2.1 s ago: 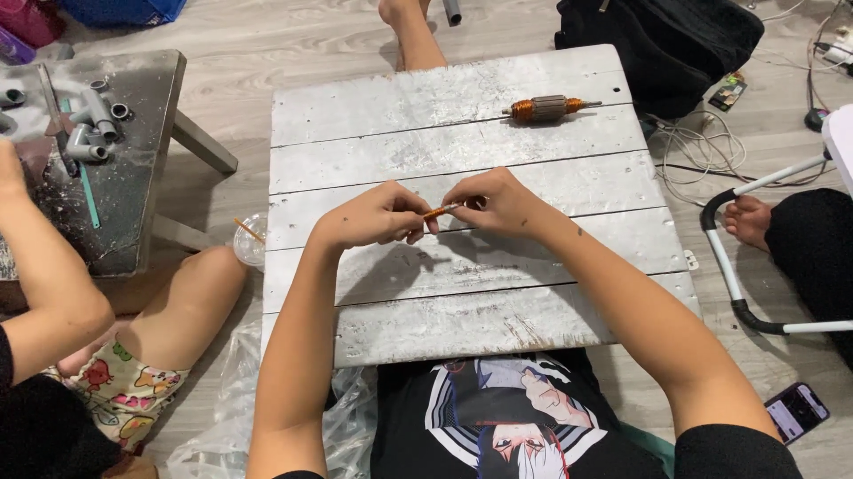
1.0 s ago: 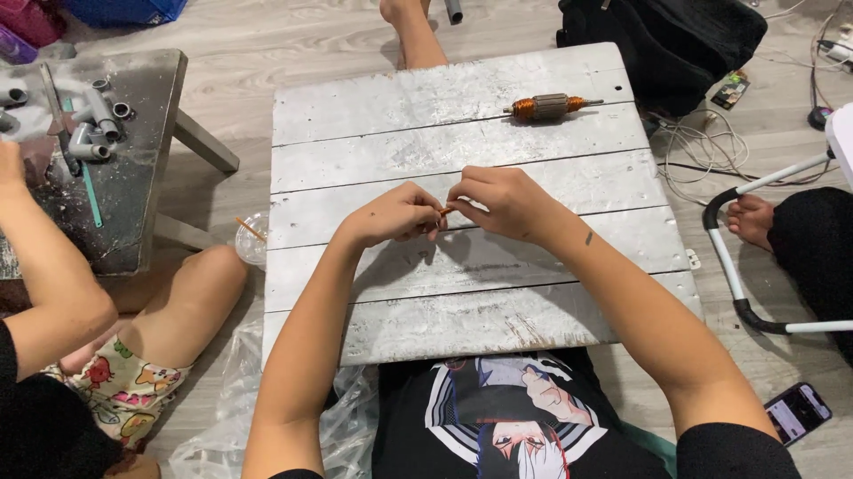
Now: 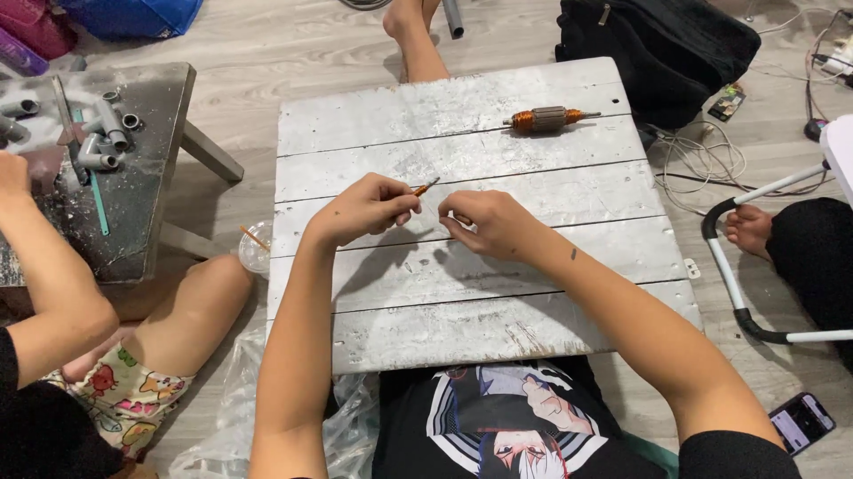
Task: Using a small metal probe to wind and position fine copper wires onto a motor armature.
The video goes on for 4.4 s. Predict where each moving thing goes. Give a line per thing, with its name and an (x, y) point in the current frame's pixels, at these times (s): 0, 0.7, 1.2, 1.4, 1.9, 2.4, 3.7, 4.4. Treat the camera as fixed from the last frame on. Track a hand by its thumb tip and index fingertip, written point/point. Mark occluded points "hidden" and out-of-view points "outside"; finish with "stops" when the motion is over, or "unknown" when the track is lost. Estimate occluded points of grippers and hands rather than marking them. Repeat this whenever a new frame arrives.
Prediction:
thin metal rod wound with copper wire: (420, 190) (434, 196) (426, 190) (438, 204) (446, 197) (462, 225) (455, 200) (455, 200)
left hand: (414, 202)/(416, 220) (432, 207)/(430, 226) (424, 201)/(418, 217) (427, 211)/(435, 226) (443, 204)/(434, 222) (463, 237)/(450, 259) (457, 209)/(450, 231) (445, 206)/(453, 221)
right hand: (447, 218)/(449, 216) (450, 216)/(447, 215) (450, 216)/(448, 215) (452, 213)/(451, 213) (457, 220)/(459, 216) (463, 219)/(467, 217) (472, 194)/(470, 194) (469, 201)/(471, 203)

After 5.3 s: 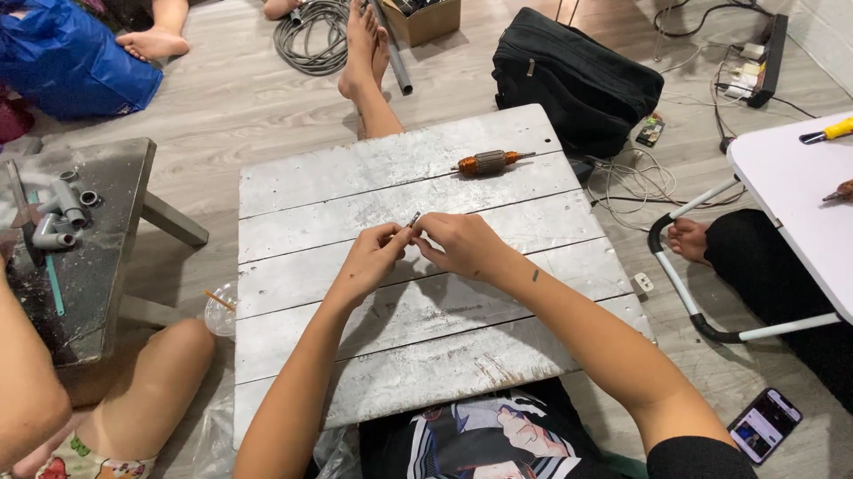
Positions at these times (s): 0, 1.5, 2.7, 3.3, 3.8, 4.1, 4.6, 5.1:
thin metal rod wound with copper wire: (409, 226) (395, 203) (410, 215) (407, 217) (420, 227) (435, 256) (439, 258) (400, 212)
left hand: (410, 228)/(416, 249) (398, 207)/(396, 215) (412, 219)/(408, 216) (408, 222)/(403, 220) (417, 230)/(415, 225) (430, 247)/(437, 246) (433, 250)/(444, 250) (402, 214)/(396, 210)
right hand: (421, 239)/(421, 233) (421, 221)/(422, 217) (424, 228)/(418, 223) (424, 230)/(421, 226) (433, 230)/(422, 236) (445, 252)/(440, 268) (437, 268)/(440, 266) (418, 237)/(415, 249)

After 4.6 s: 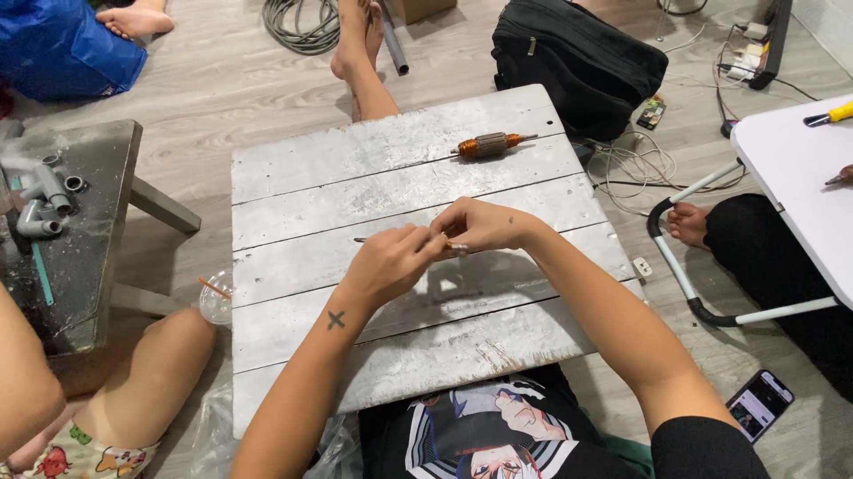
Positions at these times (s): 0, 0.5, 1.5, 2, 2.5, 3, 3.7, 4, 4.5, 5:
thin metal rod wound with copper wire: (437, 245) (397, 197) (398, 217) (397, 213) (400, 213) (404, 201) (409, 199) (410, 190) (385, 220) (382, 271)
left hand: (431, 237)/(442, 237) (399, 199)/(393, 195) (403, 221)/(389, 219) (399, 220)/(392, 220) (402, 218)/(392, 216) (405, 206)/(396, 206) (412, 206)/(403, 203) (419, 193)/(411, 190) (391, 233)/(383, 231) (387, 282)/(390, 283)
right hand: (436, 255)/(439, 253) (416, 223)/(413, 236) (553, 104)/(550, 103) (614, 132)/(624, 130) (628, 90)/(644, 90) (628, 12)/(639, 7) outside (438, 181)/(415, 120) (403, 224)/(402, 230) (393, 271)/(396, 265)

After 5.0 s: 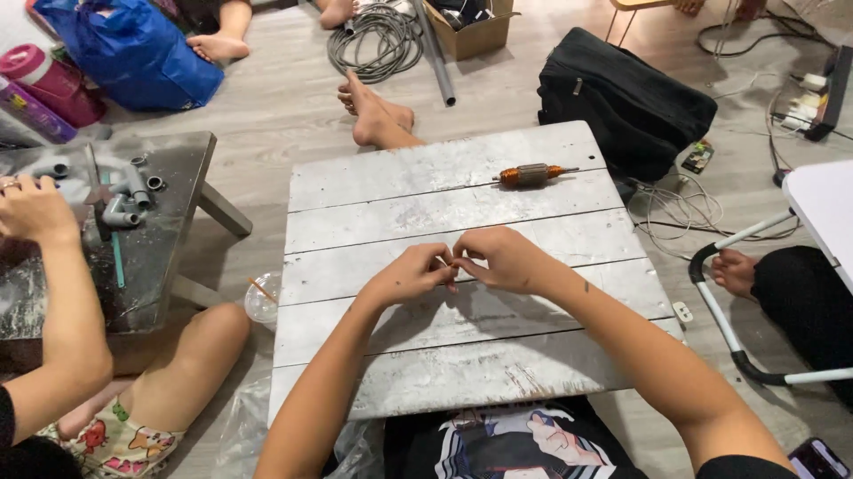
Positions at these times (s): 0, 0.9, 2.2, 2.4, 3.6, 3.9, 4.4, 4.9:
thin metal rod wound with copper wire: (448, 263) (462, 241) (478, 191) (408, 168) (429, 236) (458, 276) (435, 238) (428, 234)
left hand: (452, 273)/(454, 275) (456, 246)/(457, 252) (485, 195)/(485, 210) (412, 165)/(419, 187) (432, 240)/(424, 248) (455, 279)/(446, 293) (426, 244)/(432, 259) (423, 242)/(425, 261)
right hand: (460, 262)/(463, 257) (469, 245)/(467, 247) (632, 202)/(630, 195) (627, 201)/(625, 197) (437, 245)/(440, 247) (460, 259)/(462, 261) (456, 256)/(456, 257) (454, 260)/(452, 264)

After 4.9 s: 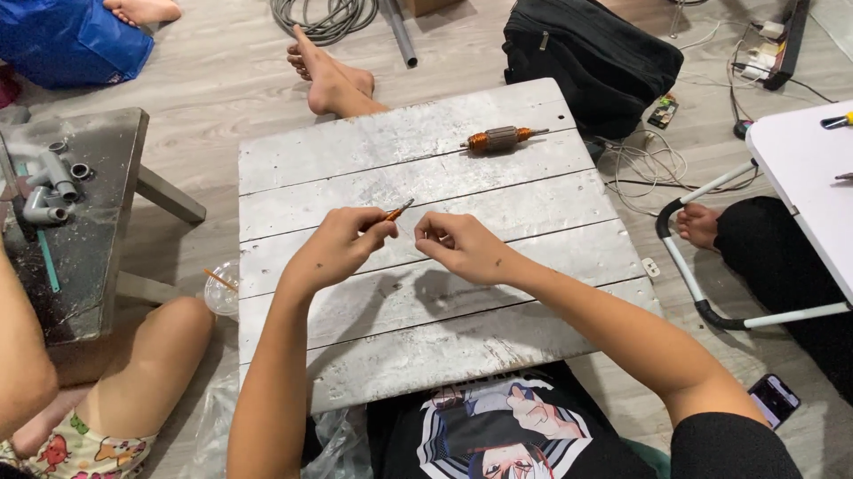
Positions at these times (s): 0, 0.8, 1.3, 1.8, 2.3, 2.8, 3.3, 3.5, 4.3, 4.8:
thin metal rod wound with copper wire: (392, 216) (418, 266) (417, 255) (407, 237) (399, 215) (410, 236) (424, 260) (416, 243) (422, 262) (416, 215)
left hand: (387, 225)/(391, 245) (409, 270)/(415, 291) (409, 261)/(414, 277) (401, 242)/(402, 258) (400, 222)/(400, 240) (406, 243)/(408, 256) (420, 263)/(421, 280) (411, 247)/(414, 258) (419, 267)/(423, 280) (409, 218)/(419, 228)
right hand: (421, 241)/(420, 245) (420, 220)/(423, 222) (420, 228)/(423, 232) (424, 233)/(422, 236) (420, 236)/(421, 241) (425, 239)/(430, 239) (429, 235)/(428, 231) (428, 240)/(430, 237) (429, 242)/(435, 239) (428, 233)/(428, 224)

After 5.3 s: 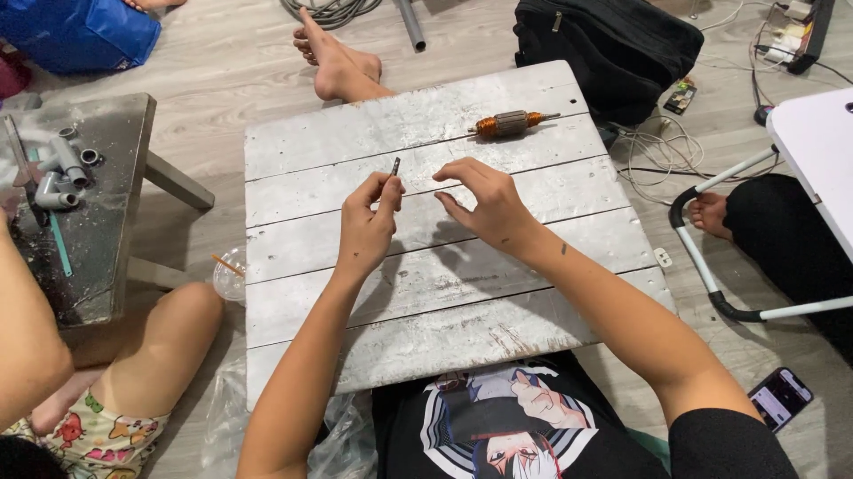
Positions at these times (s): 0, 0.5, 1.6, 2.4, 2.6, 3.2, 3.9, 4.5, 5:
thin metal rod wound with copper wire: (392, 181) (389, 203) (375, 205) (376, 207) (370, 203) (396, 219) (377, 211) (379, 182) (345, 195)
left hand: (394, 178)/(404, 196) (388, 176)/(403, 193) (359, 166)/(377, 183) (365, 167)/(383, 186) (356, 164)/(373, 179) (396, 182)/(405, 200) (378, 174)/(387, 195) (384, 179)/(394, 200) (336, 160)/(352, 176)
right hand: (442, 191)/(436, 174) (433, 198)/(433, 177) (422, 229)/(425, 221) (451, 196)/(457, 190) (437, 225)/(469, 222) (420, 226)/(429, 222) (435, 213)/(438, 206) (444, 170)/(438, 170) (453, 206)/(454, 205)

